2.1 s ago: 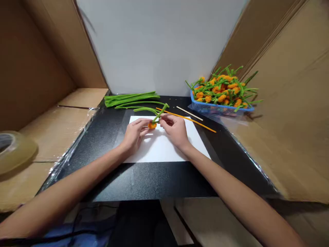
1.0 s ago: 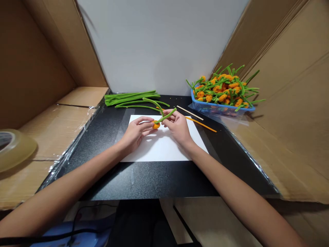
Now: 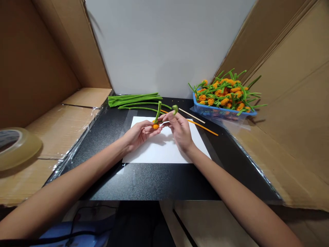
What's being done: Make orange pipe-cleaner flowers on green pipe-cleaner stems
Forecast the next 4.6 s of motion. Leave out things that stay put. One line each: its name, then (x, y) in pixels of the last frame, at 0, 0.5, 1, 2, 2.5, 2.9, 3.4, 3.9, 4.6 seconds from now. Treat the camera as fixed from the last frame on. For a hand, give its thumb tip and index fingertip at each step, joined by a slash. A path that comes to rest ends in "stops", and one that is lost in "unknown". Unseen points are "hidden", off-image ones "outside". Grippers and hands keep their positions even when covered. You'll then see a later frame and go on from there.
left hand: (154, 124)/(159, 124) (161, 126)/(161, 129) (159, 124)/(157, 126) (161, 125)/(158, 126) (159, 125)/(155, 126) (160, 125)/(157, 126) (160, 123)/(155, 125) (162, 128)/(159, 130) (160, 127)/(159, 131)
right hand: (167, 113)/(164, 120) (164, 115)/(165, 117) (158, 125)/(161, 123) (158, 126)/(157, 127) (158, 125)/(156, 128) (158, 125)/(157, 127) (158, 120)/(156, 124) (162, 121)/(154, 121) (160, 124)/(154, 124)

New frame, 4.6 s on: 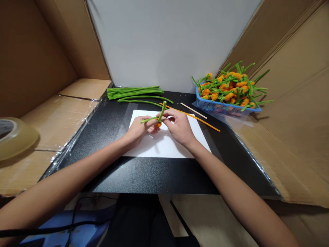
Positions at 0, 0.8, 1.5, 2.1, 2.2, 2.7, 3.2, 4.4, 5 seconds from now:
orange pipe-cleaner flower with green stem: (159, 122) (158, 118) (158, 119) (159, 117) (159, 118) (158, 117) (158, 115) (159, 119) (159, 114)
left hand: (162, 121)/(160, 125) (162, 117)/(161, 117) (160, 116)/(157, 114) (163, 120)/(155, 119) (163, 121)/(154, 121) (160, 121)/(156, 123) (162, 118)/(153, 118) (162, 122)/(155, 124) (162, 116)/(158, 116)
right hand: (161, 118)/(155, 118) (161, 117)/(160, 114) (160, 118)/(159, 117) (162, 117)/(160, 120) (164, 117)/(161, 120) (160, 116)/(164, 123) (160, 115)/(162, 118) (172, 103)/(163, 118) (160, 111)/(159, 113)

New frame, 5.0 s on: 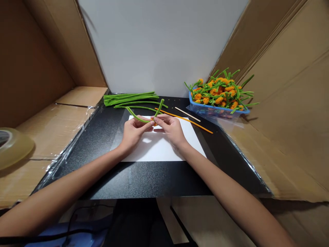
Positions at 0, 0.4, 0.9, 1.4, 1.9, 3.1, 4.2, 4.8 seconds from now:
orange pipe-cleaner flower with green stem: (154, 119) (159, 126) (155, 126) (155, 126) (156, 125) (152, 125) (152, 124) (150, 122)
left hand: (156, 122)/(152, 121) (155, 129)/(161, 128) (155, 130)/(153, 130) (157, 129)/(151, 129) (157, 127)/(154, 125) (153, 122)/(149, 125) (154, 126)/(152, 124) (154, 124)/(151, 124)
right hand: (154, 117)/(153, 118) (155, 120)/(156, 121) (155, 123)/(156, 122) (154, 128)/(152, 122) (157, 123)/(157, 120) (153, 124)/(152, 124) (155, 121)/(157, 120) (157, 123)/(147, 120)

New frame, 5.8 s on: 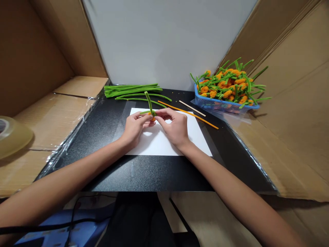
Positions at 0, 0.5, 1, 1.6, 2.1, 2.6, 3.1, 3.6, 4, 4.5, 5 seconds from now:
orange pipe-cleaner flower with green stem: (153, 115) (154, 117) (155, 117) (155, 114) (155, 113) (156, 115) (158, 120) (159, 117) (156, 114) stops
left hand: (156, 115)/(154, 115) (155, 117)/(151, 112) (157, 117)/(153, 114) (159, 117)/(154, 116) (160, 117)/(155, 116) (158, 116)/(153, 114) (162, 122)/(160, 121) (159, 122)/(159, 120) (160, 117)/(154, 114) (153, 112)/(152, 114) (156, 115)/(152, 116)
right hand: (156, 116)/(153, 113) (157, 117)/(153, 118) (158, 115)/(155, 117) (155, 115)/(159, 123) (157, 117)/(157, 121) (159, 110)/(159, 110) (157, 116)/(160, 123) (158, 110)/(162, 121) (160, 111)/(160, 113) (155, 112)/(159, 116) (155, 113)/(159, 112)

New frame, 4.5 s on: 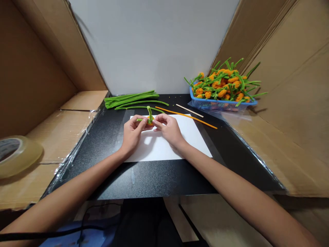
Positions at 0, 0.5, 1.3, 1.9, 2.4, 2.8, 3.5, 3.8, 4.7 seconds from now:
left hand: (149, 119)/(149, 121) (152, 122)/(148, 122) (151, 123)/(147, 124) (151, 123)/(148, 126) (151, 123)/(150, 125) (152, 123)/(150, 125) (150, 127)/(156, 127) (152, 128)/(156, 128) (153, 122)/(151, 123)
right hand: (151, 119)/(155, 122) (150, 120)/(155, 118) (156, 121)/(155, 117) (152, 122)/(149, 118) (154, 122)/(149, 119) (152, 122)/(149, 119) (155, 122)/(150, 115) (154, 123)/(148, 119) (152, 119)/(151, 117)

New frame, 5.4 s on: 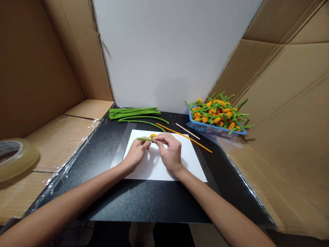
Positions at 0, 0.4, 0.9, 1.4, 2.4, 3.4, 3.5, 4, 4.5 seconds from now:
left hand: (154, 139)/(148, 147) (150, 140)/(149, 145) (152, 137)/(153, 138) (152, 135)/(151, 136) (157, 141)/(153, 138) (155, 138)/(154, 137) (154, 138)/(154, 137) (156, 140)/(154, 140) (157, 142)/(156, 140)

